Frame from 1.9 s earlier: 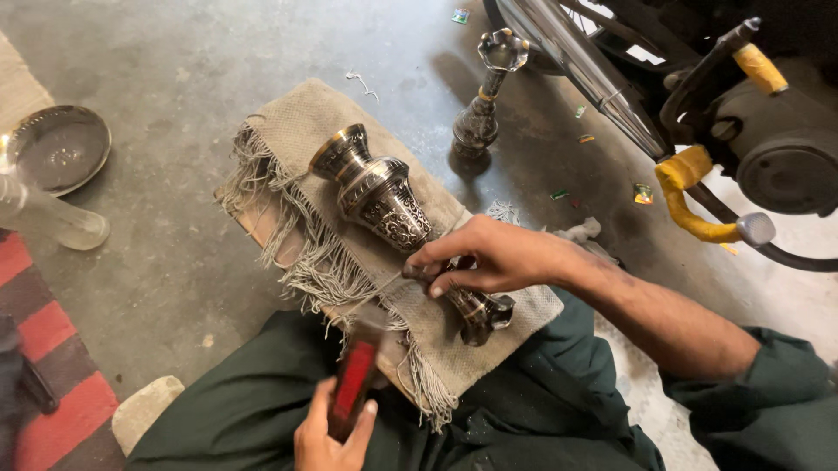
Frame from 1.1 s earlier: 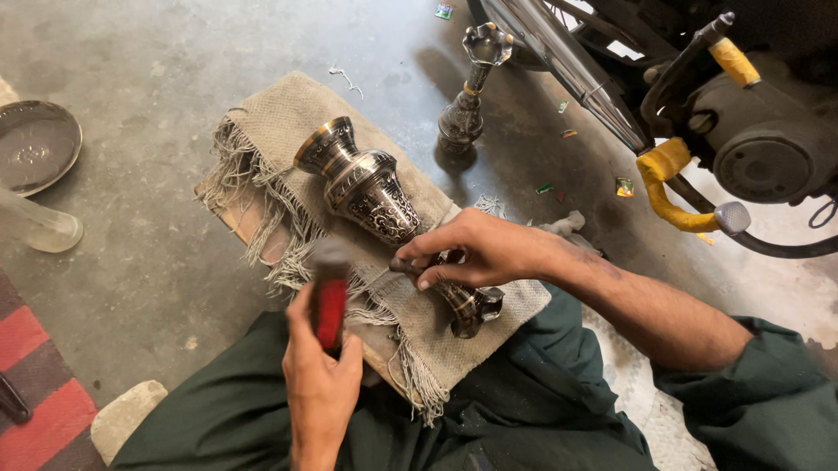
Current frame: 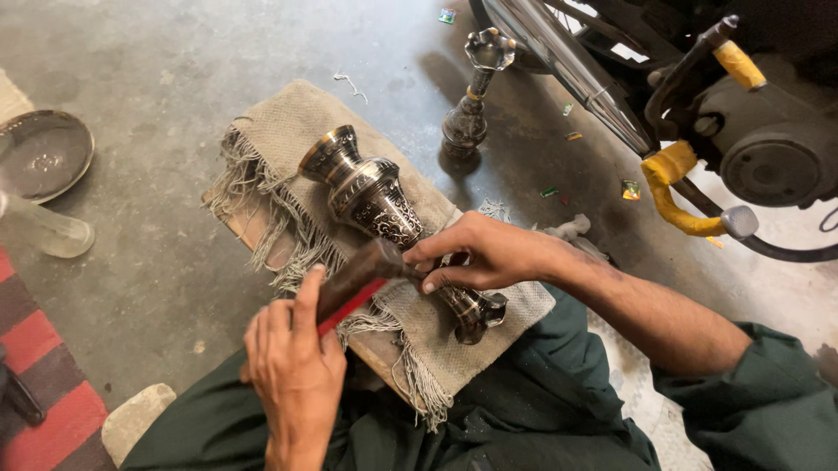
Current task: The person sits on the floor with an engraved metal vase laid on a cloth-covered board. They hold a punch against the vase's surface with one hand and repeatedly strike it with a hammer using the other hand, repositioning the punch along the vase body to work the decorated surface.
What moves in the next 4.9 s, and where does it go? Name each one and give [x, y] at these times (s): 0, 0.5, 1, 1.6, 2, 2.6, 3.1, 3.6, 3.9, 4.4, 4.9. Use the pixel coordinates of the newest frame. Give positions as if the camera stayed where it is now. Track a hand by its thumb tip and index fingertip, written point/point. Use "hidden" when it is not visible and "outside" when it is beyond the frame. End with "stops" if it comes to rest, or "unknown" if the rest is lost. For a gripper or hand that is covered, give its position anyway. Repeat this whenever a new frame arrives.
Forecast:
dark wooden mallet with red stripe: [344, 290] [338, 293] [285, 314] [338, 298] [295, 314] [295, 338] [354, 285] [323, 279] [344, 286] [304, 283] [315, 271]
small metal punch: [414, 272] [411, 271] [411, 269] [411, 270] [412, 270] [412, 266] [425, 266] [412, 265] [411, 265] [416, 253] [414, 260]
left hand: [328, 330]/[310, 269] [325, 319]/[299, 266] [330, 331]/[291, 298] [322, 336]/[306, 271] [324, 338]/[291, 277] [353, 356]/[319, 322] [342, 330]/[324, 263] [337, 313]/[314, 246] [328, 307]/[301, 248] [324, 317]/[292, 264] [327, 310]/[308, 241]
right hand: [429, 291]/[403, 265] [428, 289]/[402, 263] [429, 290]/[404, 263] [429, 290]/[401, 264] [428, 291]/[404, 263] [429, 290]/[405, 263] [429, 289]/[407, 261] [428, 287]/[404, 258] [427, 284]/[404, 255] [426, 277]/[407, 244] [426, 283]/[410, 250]

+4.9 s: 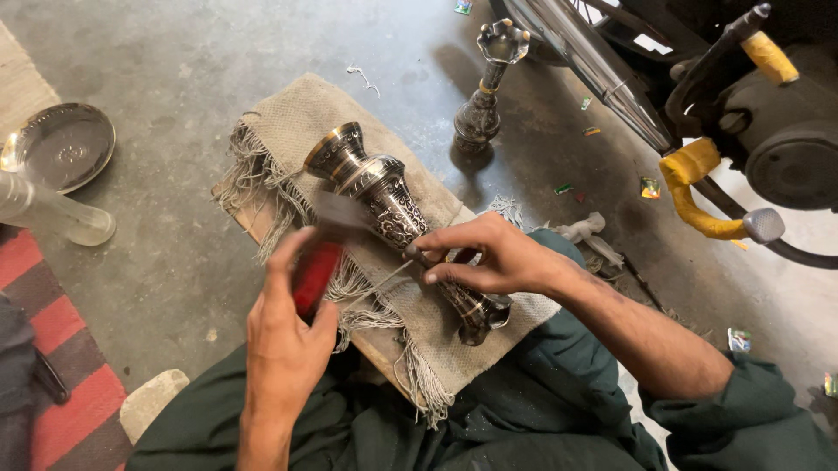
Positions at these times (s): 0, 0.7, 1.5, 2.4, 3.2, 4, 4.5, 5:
dark wooden mallet with red stripe: [321, 266] [276, 293] [332, 251] [328, 269] [375, 399] [375, 407] [375, 407] [366, 418]
small metal punch: [420, 256] [425, 247] [422, 252] [428, 245] [536, 222] [516, 232] [528, 219] [442, 283]
left hand: [333, 305]/[314, 235] [349, 308]/[308, 261] [334, 298]/[322, 225] [309, 316]/[300, 251] [394, 413]/[359, 354] [517, 305]/[516, 287] [509, 361]/[511, 344] [379, 445]/[353, 411]
right hand: [433, 281]/[417, 247] [433, 272]/[416, 241] [432, 276]/[417, 246] [437, 267]/[420, 238] [524, 222]/[516, 211] [506, 231]/[499, 222] [519, 235]/[517, 211] [449, 310]/[433, 279]

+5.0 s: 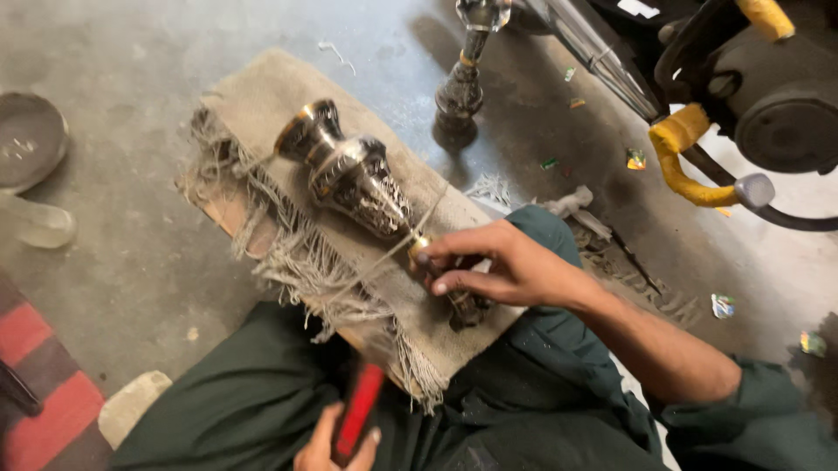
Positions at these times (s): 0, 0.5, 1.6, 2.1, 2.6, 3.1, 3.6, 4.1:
dark wooden mallet with red stripe: [360, 406] [348, 333] [294, 298] [300, 338] [293, 286] [348, 282] [321, 280] [337, 280]
small metal punch: [429, 266] [421, 274] [425, 268] [432, 249] [418, 263] [421, 266] [412, 262] [414, 262]
left hand: [375, 431]/[346, 399] [358, 361]/[328, 311] [325, 329]/[282, 273] [349, 353]/[312, 294] [331, 326]/[298, 283] [322, 314]/[307, 248] [319, 308]/[282, 239] [314, 316]/[293, 253]
right hand: [439, 292]/[421, 262] [437, 295]/[416, 263] [437, 288]/[416, 253] [440, 277]/[418, 243] [437, 288]/[411, 255] [433, 288]/[408, 257] [433, 284]/[406, 255] [431, 284]/[404, 251]

